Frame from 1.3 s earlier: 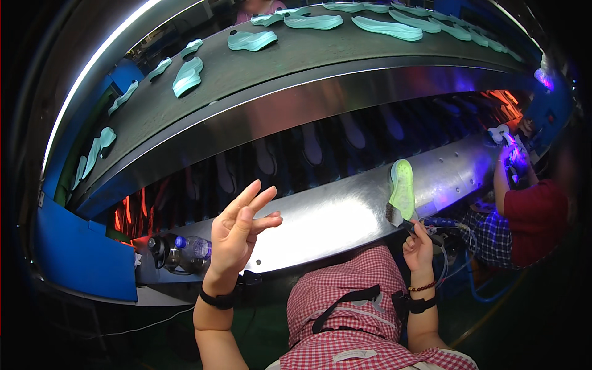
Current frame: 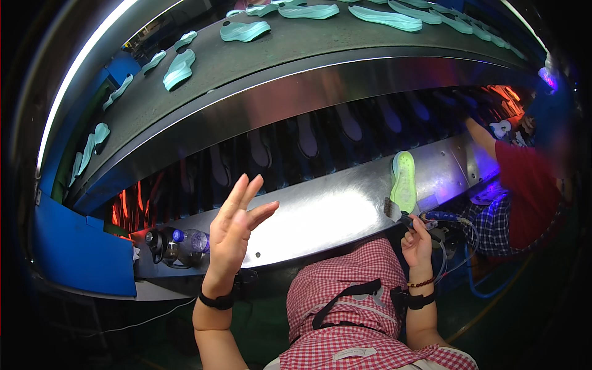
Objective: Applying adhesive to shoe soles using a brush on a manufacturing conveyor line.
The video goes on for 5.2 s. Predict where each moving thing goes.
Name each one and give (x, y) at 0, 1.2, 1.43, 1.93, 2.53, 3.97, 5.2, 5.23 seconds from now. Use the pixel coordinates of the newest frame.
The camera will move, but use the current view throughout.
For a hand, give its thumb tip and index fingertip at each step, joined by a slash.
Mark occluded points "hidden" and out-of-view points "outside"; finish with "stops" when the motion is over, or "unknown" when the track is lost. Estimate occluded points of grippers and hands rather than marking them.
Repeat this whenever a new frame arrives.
teal shoe sole: (179, 70) (179, 70) (179, 70) (179, 70) (181, 67) (323, 236) (320, 240) (316, 240)
black-handled adhesive brush with hose: (404, 217) (405, 215) (406, 216) (406, 214) (401, 209) (359, 229) (339, 241) (338, 251)
left hand: (235, 209)/(243, 176) (232, 215)/(246, 181) (240, 215)/(251, 181) (245, 211)/(258, 180) (170, 90)/(166, 76) (283, 226)/(328, 220) (275, 226)/(308, 210) (271, 227)/(303, 209)
right hand: (416, 220)/(411, 214) (417, 218)/(412, 212) (418, 217)/(413, 212) (418, 215)/(414, 210) (412, 210)/(409, 206) (365, 231)/(359, 221) (331, 249)/(326, 237) (328, 259)/(323, 247)

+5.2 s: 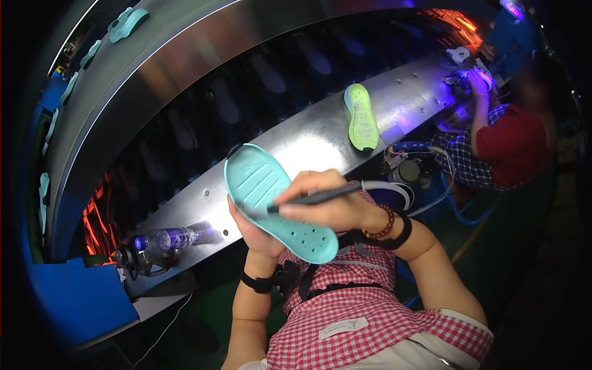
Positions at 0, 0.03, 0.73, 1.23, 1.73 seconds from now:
teal shoe sole: (275, 205) (271, 206) (240, 205) (216, 207) (253, 174)
black-handled adhesive brush with hose: (298, 202) (300, 214) (322, 224) (323, 238) (325, 245)
left hand: (225, 201)/(256, 172) (222, 203)/(251, 173) (193, 206)/(231, 164) (166, 225)/(196, 171) (223, 214)/(251, 185)
right hand: (291, 213)/(281, 201) (290, 226)/(280, 214) (318, 239)/(307, 228) (319, 245)/(306, 237) (327, 258)/(313, 248)

